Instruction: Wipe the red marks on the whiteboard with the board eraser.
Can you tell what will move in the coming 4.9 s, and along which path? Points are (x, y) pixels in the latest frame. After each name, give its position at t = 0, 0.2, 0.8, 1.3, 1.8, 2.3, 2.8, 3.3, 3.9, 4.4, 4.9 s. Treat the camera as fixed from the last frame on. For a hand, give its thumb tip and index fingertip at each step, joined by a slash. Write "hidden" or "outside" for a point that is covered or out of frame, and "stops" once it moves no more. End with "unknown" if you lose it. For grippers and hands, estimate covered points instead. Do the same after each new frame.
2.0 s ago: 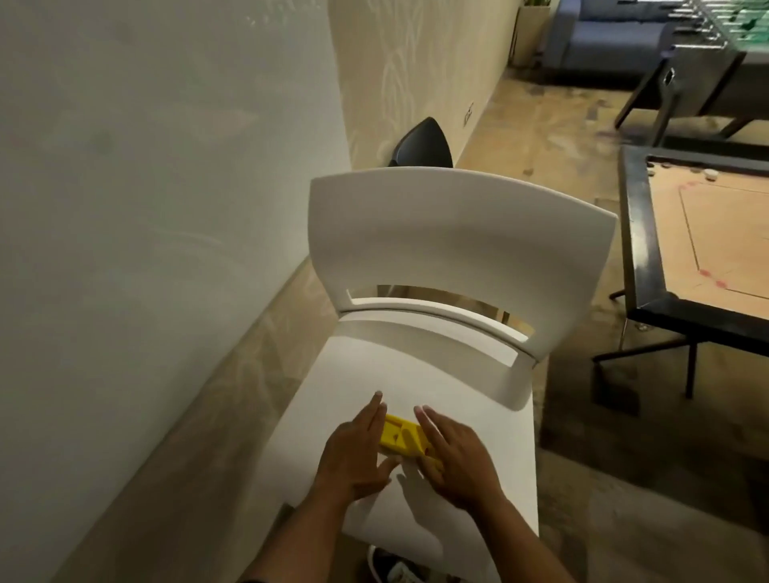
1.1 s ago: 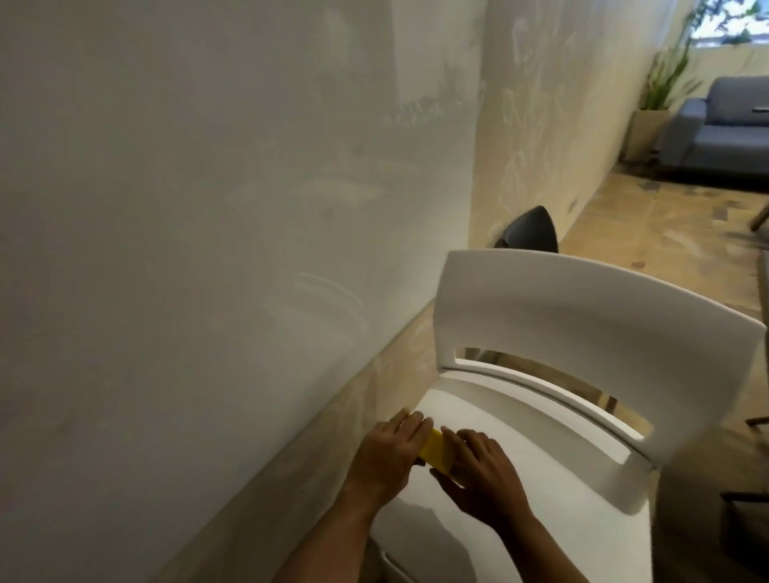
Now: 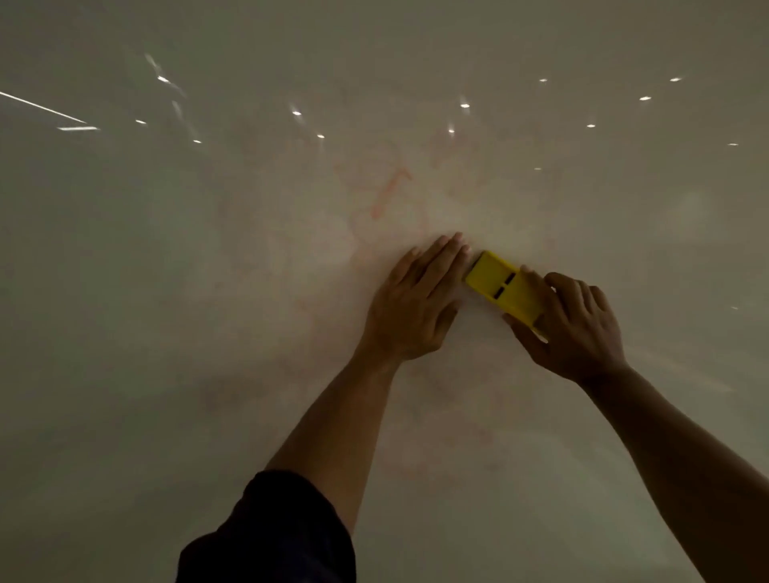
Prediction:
yellow board eraser: (511, 292) (449, 267) (254, 182) (158, 282) (178, 343) (200, 389) (182, 197) (225, 107) (204, 160) (270, 95) (198, 97)
left hand: (446, 289)/(447, 241) (343, 261)/(333, 209) (102, 241)/(75, 192) (95, 249)/(75, 201) (95, 250)/(74, 200) (101, 267)/(70, 223) (101, 265)/(70, 219) (108, 213)/(71, 166) (123, 214)/(95, 160) (151, 186)/(120, 129) (152, 188)/(109, 130)
right hand: (511, 307)/(535, 262) (451, 279)/(471, 233) (270, 200)/(252, 159) (169, 288)/(147, 267) (191, 332)/(166, 328) (210, 386)/(195, 383) (206, 184)/(177, 162) (243, 127)/(222, 89) (228, 166)/(184, 140) (283, 122)/(259, 75) (220, 135)/(171, 87)

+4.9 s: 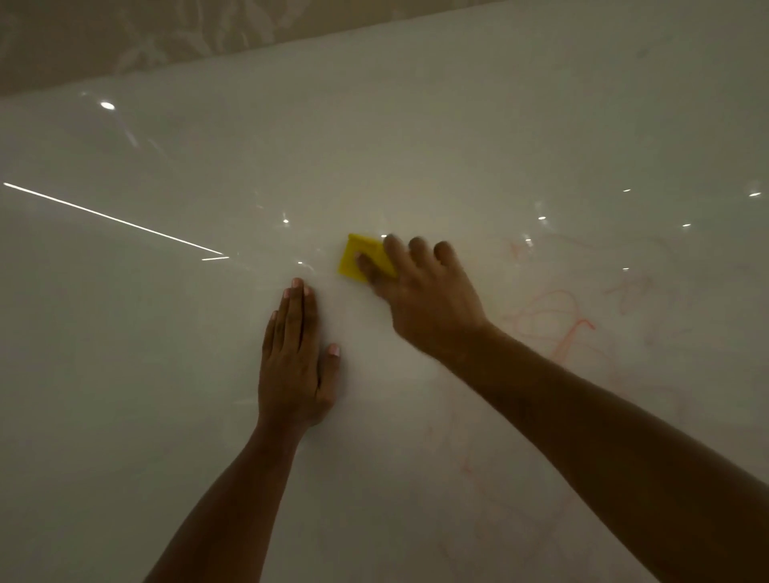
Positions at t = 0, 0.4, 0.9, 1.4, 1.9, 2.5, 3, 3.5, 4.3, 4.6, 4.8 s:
yellow board eraser: (382, 263) (419, 291) (479, 288) (548, 249) (549, 277) (679, 268) (663, 274) (605, 310) outside (744, 289) (635, 319)
left hand: (328, 341)/(300, 292) (321, 341)/(303, 291) (367, 324)/(361, 265) (416, 306)/(408, 240) (443, 289)/(439, 222) (445, 280)/(437, 226) (463, 282)/(454, 232) (462, 285)/(457, 237) (462, 287)/(456, 237) (464, 288)/(459, 238) (465, 285)/(463, 236)
right hand: (394, 293)/(360, 257) (434, 307)/(406, 276) (512, 287)/(483, 258) (554, 271)/(550, 229) (566, 294)/(551, 263) (664, 297)/(674, 254) (658, 306)/(653, 265) (644, 320)/(625, 288) outside (735, 312)/(741, 272) (654, 340)/(642, 301)

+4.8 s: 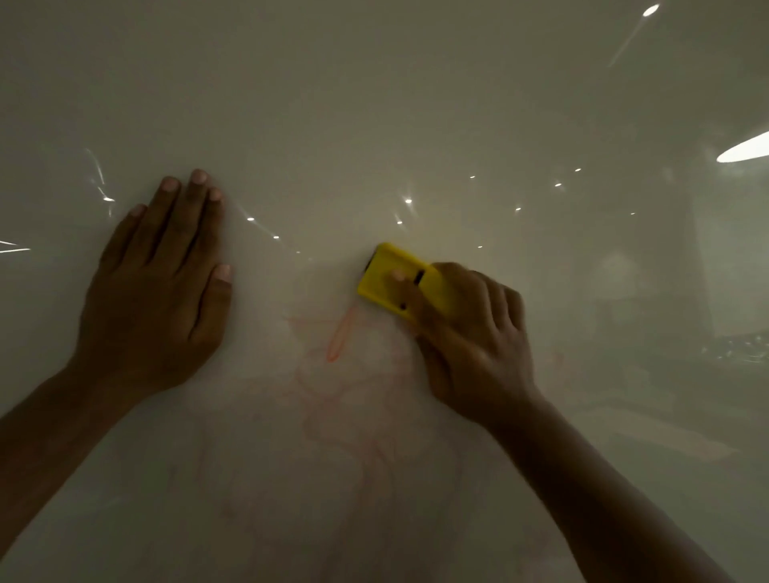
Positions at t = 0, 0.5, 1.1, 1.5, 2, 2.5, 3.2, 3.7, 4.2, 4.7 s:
yellow board eraser: (412, 290) (402, 262) (222, 368) (185, 444) (223, 418) (425, 289) (428, 307) (366, 348) (413, 394) (593, 358)
left hand: (210, 261)/(202, 192) (163, 273)/(171, 205) (130, 296)/(133, 227) (79, 313)/(88, 245) (80, 316)/(86, 249) (86, 320)/(89, 252) (89, 324)/(90, 253) (128, 339)/(122, 261) (232, 318)/(237, 237) (300, 316)/(311, 249)
right hand: (431, 312)/(417, 268) (412, 292)/(409, 242) (276, 359)/(234, 322) (240, 424)/(178, 399) (258, 446)/(209, 417) (409, 337)/(412, 281) (424, 341)/(420, 288) (364, 402)/(336, 351) (447, 412)/(420, 382) (560, 400)/(572, 350)

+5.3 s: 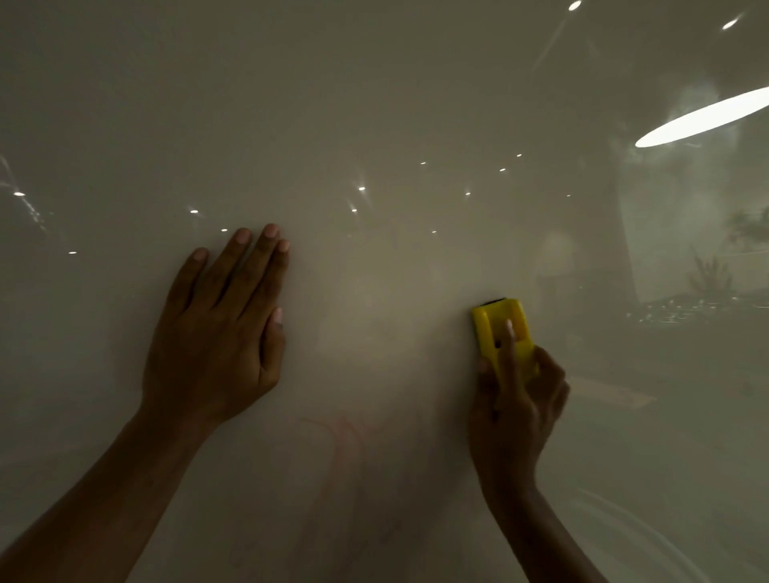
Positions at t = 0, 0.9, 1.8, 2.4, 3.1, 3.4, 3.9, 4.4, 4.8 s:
yellow board eraser: (506, 344) (483, 366) (441, 385) (376, 408) (308, 455) (306, 448) (397, 398) (303, 438) (342, 407)
left hand: (268, 305)/(269, 238) (268, 307)/(268, 238) (268, 305)/(268, 238) (268, 305)/(268, 238) (263, 310)/(262, 246) (260, 313)/(259, 249) (255, 326)/(253, 262) (167, 408)/(164, 343) (154, 420)/(151, 354)
right hand: (478, 377)/(491, 334) (459, 394)/(476, 350) (406, 433)/(409, 383) (341, 464)/(329, 412) (336, 476)/(311, 429) (351, 459)/(333, 419) (385, 435)/(391, 387) (326, 461)/(312, 415) (322, 454)/(319, 409)

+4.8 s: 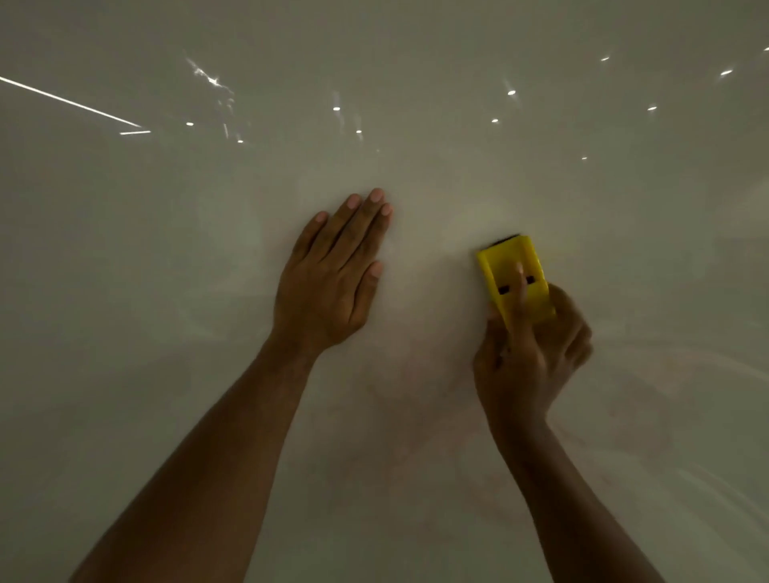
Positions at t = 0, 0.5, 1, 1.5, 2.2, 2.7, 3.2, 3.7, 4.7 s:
yellow board eraser: (517, 284) (420, 316) (393, 308) (336, 350) (405, 344) (386, 380) (479, 368) (585, 364) (681, 373)
left hand: (368, 254)/(372, 201) (321, 273)/(317, 221) (269, 330)/(253, 281) (268, 332)/(253, 284) (267, 334)/(252, 286) (272, 336)/(254, 287) (376, 317)/(374, 258) (401, 315)/(398, 254) (511, 318)/(540, 254)
right hand: (487, 319)/(494, 280) (438, 333)/(418, 299) (390, 342)/(374, 308) (363, 356)/(328, 337) (399, 372)/(388, 339) (404, 392)/(385, 365) (479, 391)/(479, 358) (558, 379)/(580, 349) (648, 392)/(686, 363)

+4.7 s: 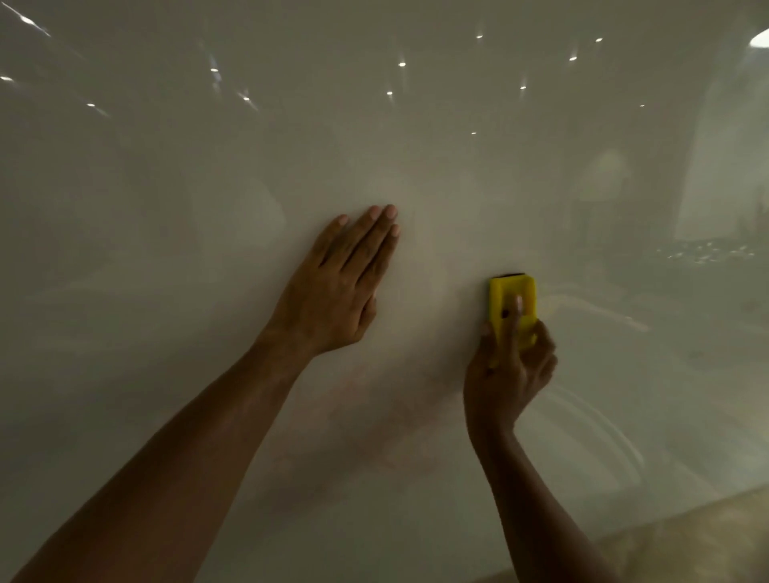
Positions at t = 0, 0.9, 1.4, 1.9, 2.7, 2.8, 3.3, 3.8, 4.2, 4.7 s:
yellow board eraser: (513, 313) (537, 315) (516, 324) (567, 331) (424, 386) (475, 370) (392, 382) (393, 375) (310, 402) (311, 393)
left hand: (371, 280)/(388, 216) (381, 279)/(395, 216) (385, 281)/(399, 218) (383, 277)/(397, 216) (379, 276)/(393, 219) (378, 277)/(391, 222) (363, 282)/(380, 233) (295, 308)/(314, 261) (289, 309)/(310, 264) (275, 309)/(301, 266)
right hand: (492, 332)/(516, 303) (507, 332)/(530, 306) (505, 342)/(524, 312) (528, 342)/(559, 321) (426, 404)/(439, 367) (452, 387)/(480, 354) (394, 411)/(393, 380) (376, 395)/(394, 361) (322, 424)/(311, 391) (331, 406)/(321, 375)

